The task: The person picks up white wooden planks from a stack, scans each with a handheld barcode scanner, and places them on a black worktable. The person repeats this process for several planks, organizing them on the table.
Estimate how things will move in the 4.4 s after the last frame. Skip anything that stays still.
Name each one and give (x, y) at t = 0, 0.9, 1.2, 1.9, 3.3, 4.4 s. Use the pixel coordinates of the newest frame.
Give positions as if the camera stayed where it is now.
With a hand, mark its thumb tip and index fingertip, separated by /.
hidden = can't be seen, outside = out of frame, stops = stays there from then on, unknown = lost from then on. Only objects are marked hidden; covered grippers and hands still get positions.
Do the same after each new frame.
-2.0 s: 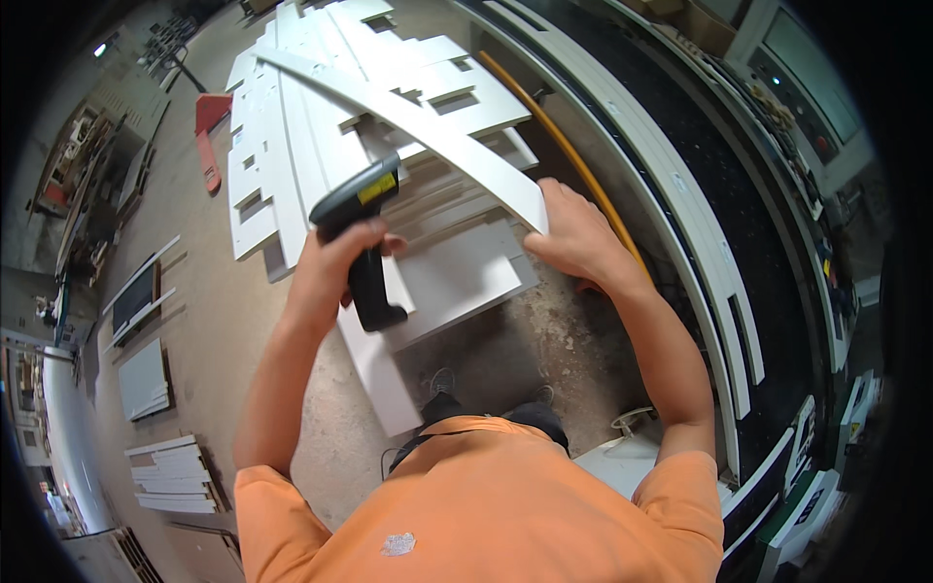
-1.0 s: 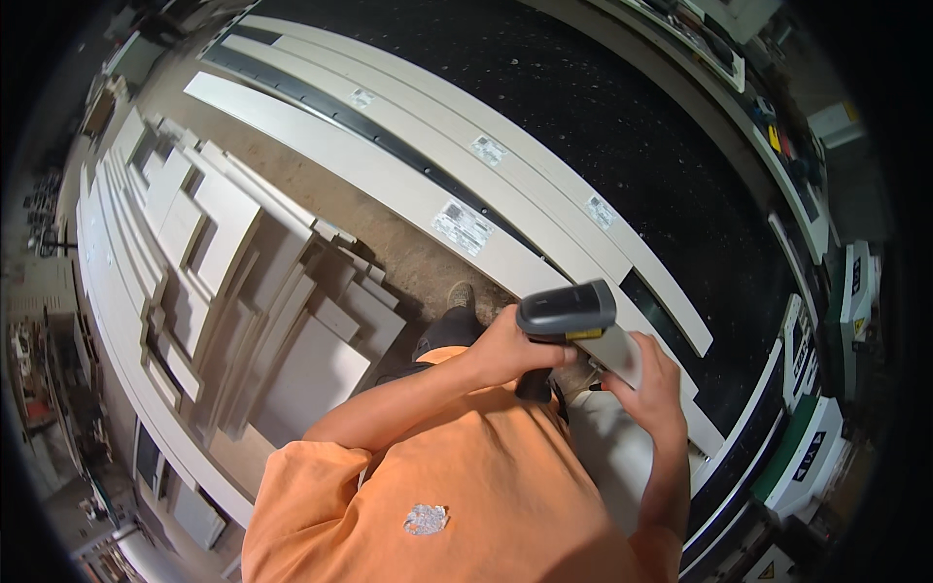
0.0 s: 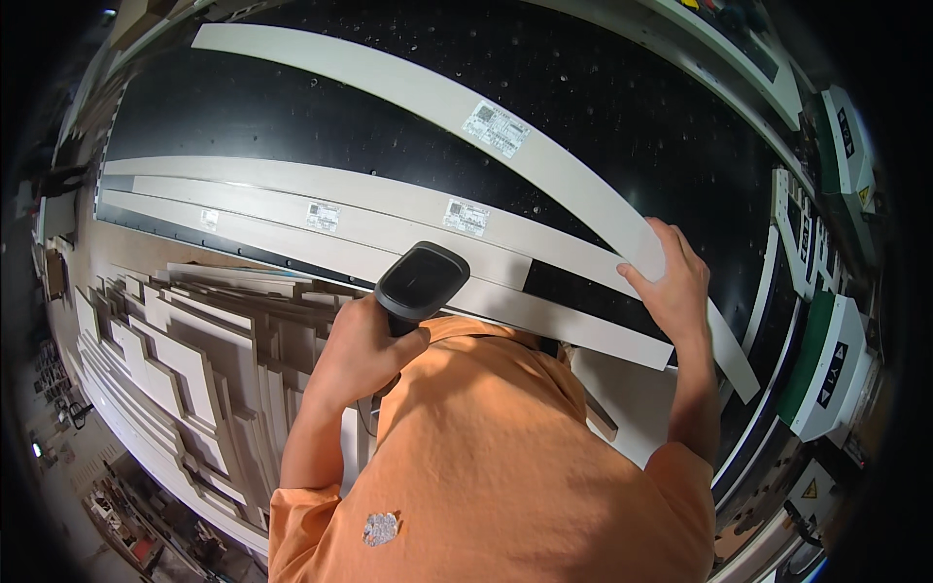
black handheld barcode scanner: (415, 296) (349, 249) (322, 285) (338, 232) (287, 273) (316, 262)
white plank with label: (493, 128) (444, 190) stops
long white plank with label: (466, 217) (441, 243) (399, 287) (426, 246) (544, 54) (556, 9)
white plank with drilled holes: hidden outside outside (507, 109) (388, 283) (397, 272)
left hand: (416, 332)/(402, 325) (362, 258)/(365, 238) (333, 287)/(328, 271) (345, 232)/(352, 228) (289, 273)/(306, 265) (324, 261)/(320, 248)
right hand: (628, 268)/(649, 222) (551, 306)/(549, 254) (575, 58)/(590, 30) (597, 194)/(607, 158) (580, 76)/(599, 53) (617, 36)/(633, 51)

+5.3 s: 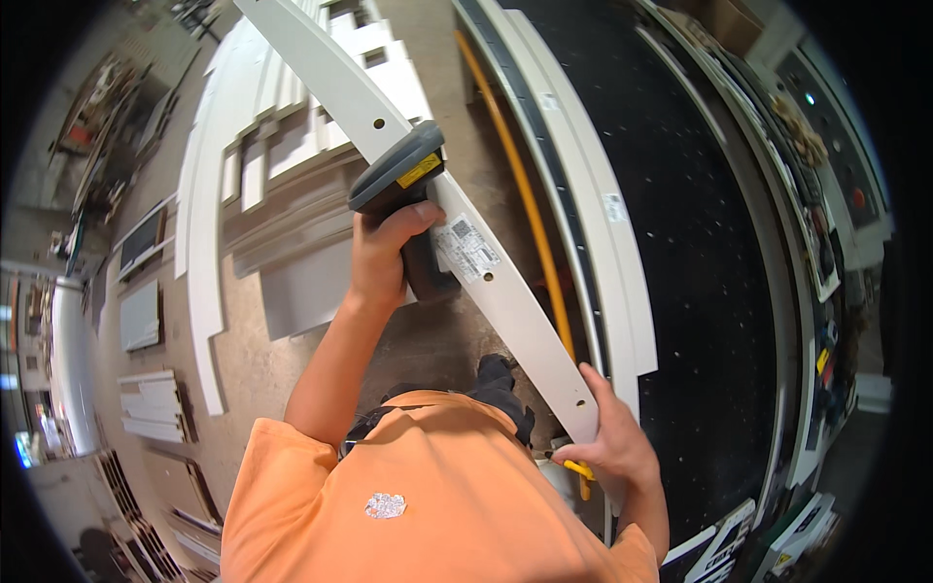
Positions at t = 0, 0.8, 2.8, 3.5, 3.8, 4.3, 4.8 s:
black handheld barcode scanner: (405, 197) (184, 453) (119, 475) (109, 467) (112, 479) (127, 512) (146, 527)
white plank with drilled holes: (459, 233) (205, 413) (134, 363) (146, 381) stops
short white plank with label: hidden hidden (152, 470) (124, 461) (163, 491) (185, 505) (203, 506)
left hand: (419, 211)/(424, 188) (182, 455)/(190, 446) (118, 473)/(121, 471) (107, 466)/(111, 466) (110, 478)/(114, 478) (125, 509)/(128, 509) (143, 524)/(146, 523)
right hand: (560, 448)/(593, 362) (289, 470)/(277, 442) (138, 353)/(136, 345) (148, 381)/(147, 375) (125, 400)/(133, 404) (126, 420)/(125, 422) (135, 406)/(134, 406)

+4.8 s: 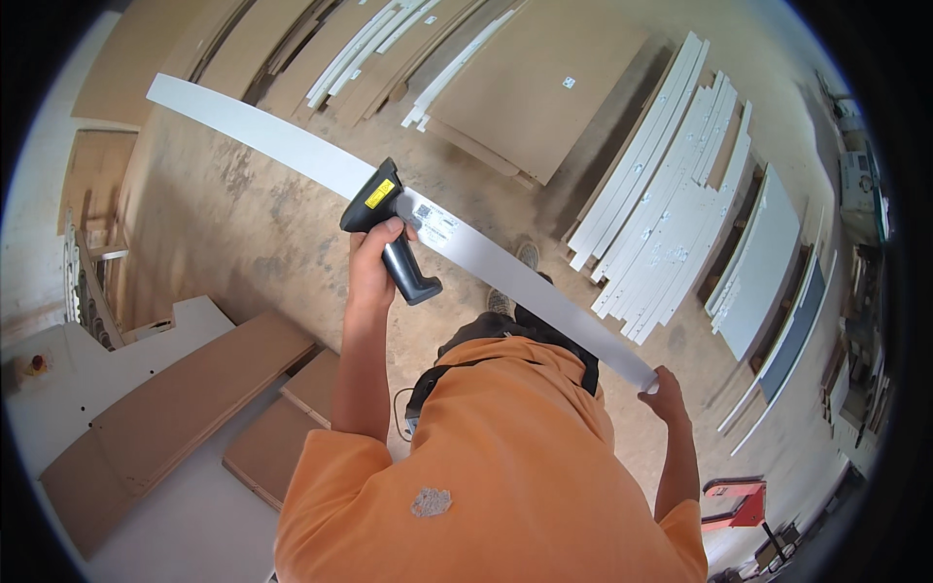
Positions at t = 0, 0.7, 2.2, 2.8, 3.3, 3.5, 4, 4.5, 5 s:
black handheld barcode scanner: (383, 222) (326, 98) (278, 99) (492, 237) (431, 447) (409, 446) (462, 528) outside outside
short white plank with label: (430, 222) (378, 160) (483, 45) (483, 45) (483, 45) hidden hidden hidden hidden
left hand: (394, 222)/(403, 211) (331, 91)/(340, 104) (285, 94)/(284, 103) (494, 251)/(481, 252) (433, 409)/(444, 406) (429, 410)/(439, 408) (460, 522)/(473, 518) outside outside
right hand: (641, 398)/(653, 377) (600, 288)/(609, 267) (406, 110)/(428, 113) (467, 402)/(464, 401) (514, 408)/(522, 414) (494, 466)/(493, 470) (457, 562)/(455, 562) outside outside

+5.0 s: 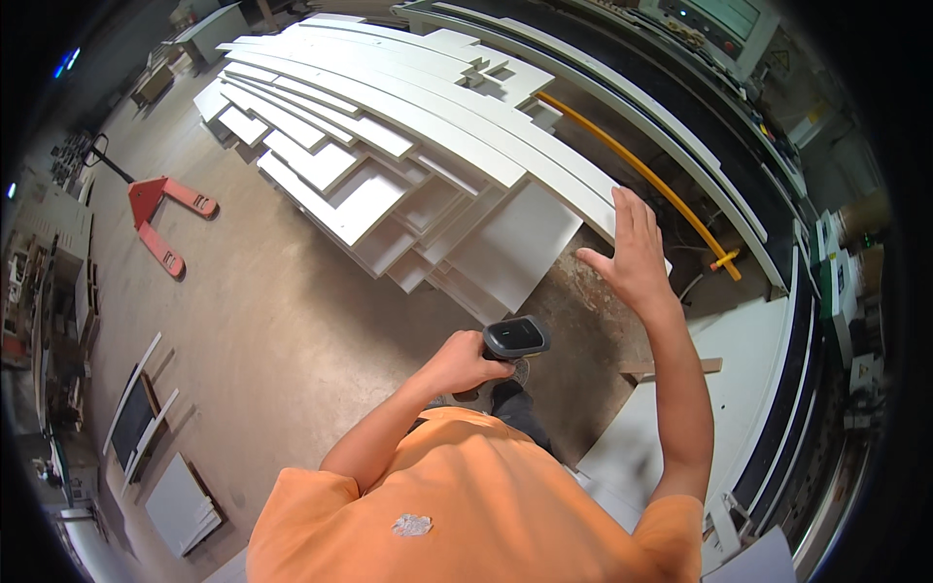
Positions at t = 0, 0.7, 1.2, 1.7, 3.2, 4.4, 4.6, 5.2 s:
black handheld barcode scanner: (510, 343) (549, 224) (558, 192) (566, 198) (457, 401) outside outside outside
long white plank with label: (466, 105) (505, 73) (557, 134) (567, 167) (365, 322) (228, 560) (245, 580) outside
extra-long white plank with label: (455, 120) (499, 100) (545, 141) (562, 179) (368, 370) outside outside outside
left hand: (507, 371)/(497, 364) (575, 247)/(566, 220) (576, 196)/(569, 191) (574, 196)/(577, 196) (490, 401)/(491, 386) outside outside outside
right hand: (589, 254)/(616, 193) (626, 223)/(628, 155) (750, 384)/(764, 324) (759, 417)/(777, 377) (701, 298)/(705, 282) (274, 522)/(260, 505) (265, 558)/(255, 542) outside

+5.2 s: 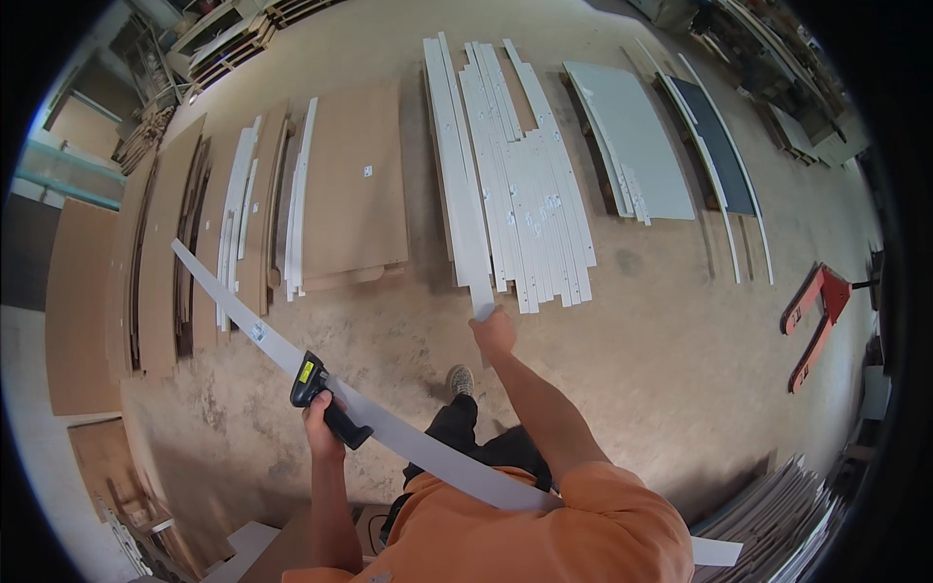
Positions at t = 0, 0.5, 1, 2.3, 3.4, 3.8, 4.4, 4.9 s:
black handheld barcode scanner: (321, 394) (335, 342) (599, 227) (776, 227) (786, 254) (787, 281) (699, 457) (678, 573)
long white plank with label: (459, 175) (454, 138) (454, 138) (454, 138) (454, 138) (454, 138) hidden hidden
extra-long white plank with label: (364, 412) (384, 389) (567, 296) (747, 199) (737, 171) stops
left hand: (322, 392)/(329, 389) (340, 337)/(347, 343) (609, 221)/(602, 233) (780, 230)/(776, 235) (791, 259)/(787, 265) (794, 291)/(788, 292) (714, 442)/(707, 441) (679, 569)/(673, 566)
right hand: (472, 322)/(492, 315) (475, 345)/(485, 332) (727, 426)/(739, 404) (782, 297)/(787, 300) (752, 286)/(750, 286) (733, 300)/(734, 299) (647, 318)/(650, 317) (533, 538)/(527, 534)

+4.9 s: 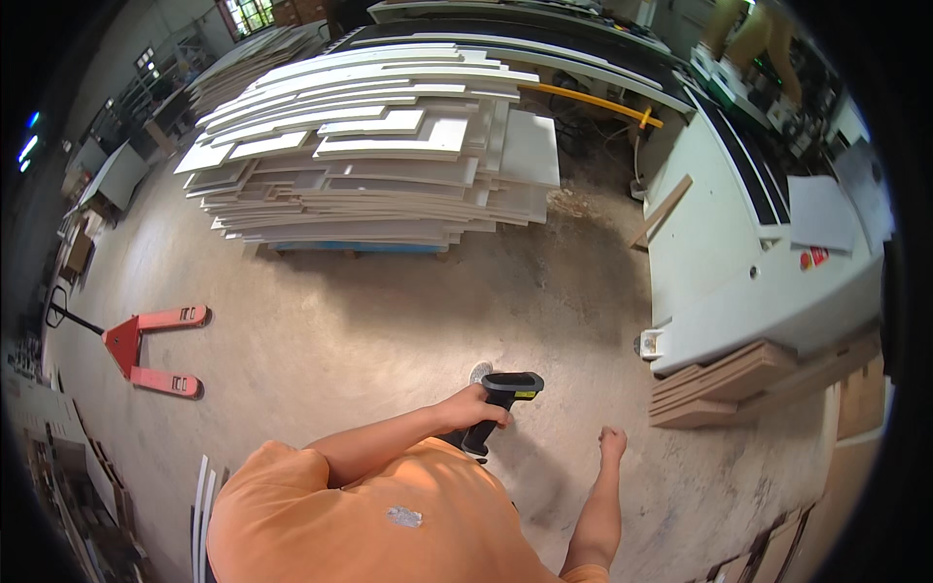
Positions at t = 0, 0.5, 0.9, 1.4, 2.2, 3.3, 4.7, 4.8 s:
black handheld barcode scanner: (504, 394) (581, 210) (530, 144) (472, 76) (540, 57) (535, 52) (484, 35) (485, 35)
narrow white plank with label: hidden (420, 62) (456, 62) (532, 76) (562, 44) (555, 44) (534, 40) (534, 40)
left hand: (510, 419)/(510, 415) (586, 230)/(580, 229) (550, 148)/(538, 144) (471, 69)/(472, 76) (545, 55)/(545, 62) (542, 52)/(537, 58) (490, 37)/(484, 40) (492, 37)/(485, 40)
right hand: (602, 429)/(604, 431) (565, 229)/(566, 219) (502, 98)/(499, 79) (625, 113)/(615, 92) (625, 99)/(627, 87) (600, 81)/(593, 67) stops

